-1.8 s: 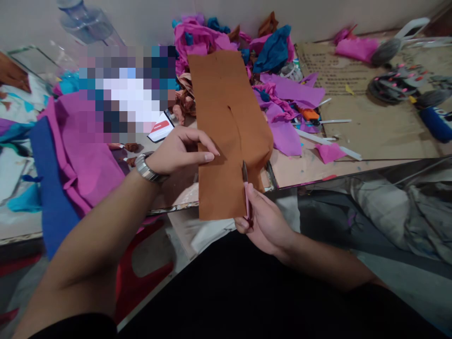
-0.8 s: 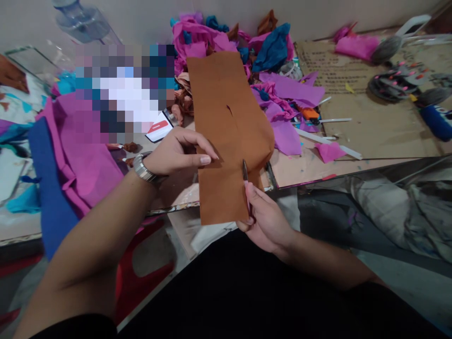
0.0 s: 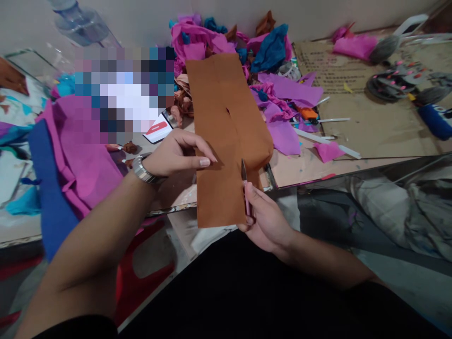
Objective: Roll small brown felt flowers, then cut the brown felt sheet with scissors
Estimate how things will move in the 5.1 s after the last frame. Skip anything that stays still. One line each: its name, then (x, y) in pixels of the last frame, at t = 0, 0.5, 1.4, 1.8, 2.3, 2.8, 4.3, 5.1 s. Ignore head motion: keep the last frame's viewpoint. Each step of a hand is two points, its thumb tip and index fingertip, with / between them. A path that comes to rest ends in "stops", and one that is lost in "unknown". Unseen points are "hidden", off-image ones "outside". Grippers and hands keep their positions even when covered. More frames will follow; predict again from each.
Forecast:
pink-handled thread snips: (246, 187) (248, 183) (248, 183) (248, 181) (247, 182) (248, 184) (248, 180) (262, 213)
left hand: (215, 165)/(214, 162) (215, 174)/(217, 167) (214, 172)/(215, 167) (220, 144)/(228, 140) (221, 156)/(220, 155) stops
right hand: (244, 182)/(240, 195) (246, 176)/(242, 193) (244, 177)/(241, 190) (246, 178)/(238, 187) (246, 176)/(244, 194) (250, 174)/(243, 193) (246, 173)/(243, 186) (265, 200)/(249, 211)

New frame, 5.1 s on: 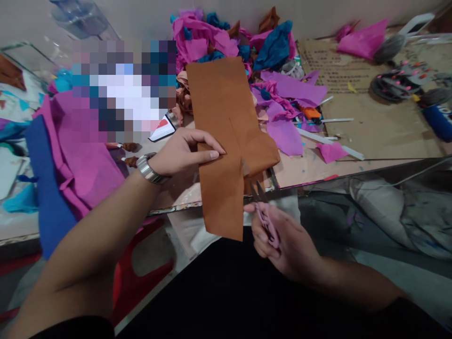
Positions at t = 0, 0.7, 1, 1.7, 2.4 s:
pink-handled thread snips: (264, 215) (251, 181) (253, 176) stops
left hand: (222, 154)/(220, 153) (221, 154)/(219, 153) (223, 159)/(224, 155) (224, 158)/(226, 147) (223, 146)/(224, 129)
right hand: (268, 201)/(251, 212) (251, 171)/(236, 179) (253, 166)/(237, 172) (255, 165)/(238, 172) (257, 165)/(239, 173)

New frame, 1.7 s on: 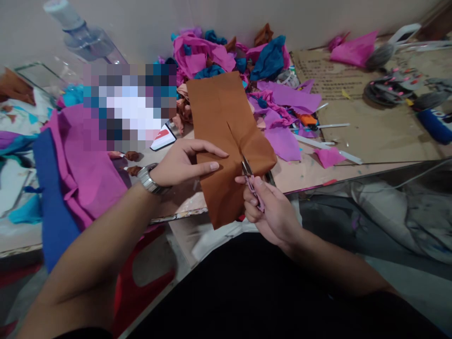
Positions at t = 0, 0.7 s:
left hand: (223, 167)/(225, 156) (222, 155)/(223, 139)

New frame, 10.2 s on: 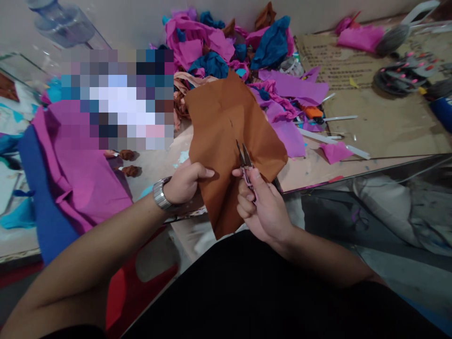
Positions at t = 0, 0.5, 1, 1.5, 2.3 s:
pink-handled thread snips: (246, 169) (253, 172) (275, 200) (253, 175) (246, 176)
left hand: (212, 170)/(216, 168) (208, 132)/(220, 134) (215, 138)/(212, 123) (217, 147)/(207, 124) (207, 146)/(205, 132)
right hand: (252, 165)/(234, 174) (257, 163)/(238, 171) (283, 195)/(250, 201) (254, 167)/(240, 167) (242, 176)/(236, 182)

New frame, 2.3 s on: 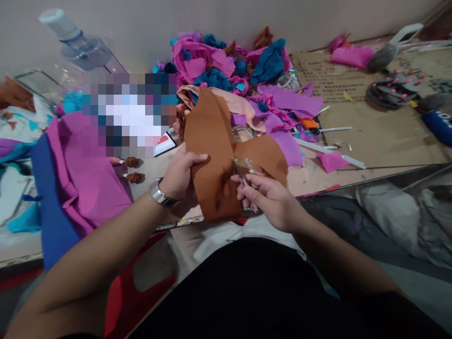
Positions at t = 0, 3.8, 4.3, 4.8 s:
pink-handled thread snips: (244, 185) (238, 181) (239, 176) (238, 177)
left hand: (208, 156)/(206, 142) (186, 142)/(210, 140) (204, 159)/(216, 141) (201, 160)/(210, 142)
right hand: (241, 185)/(235, 190) (234, 183)/(230, 174) (232, 181)/(232, 173) (232, 183)/(233, 170)

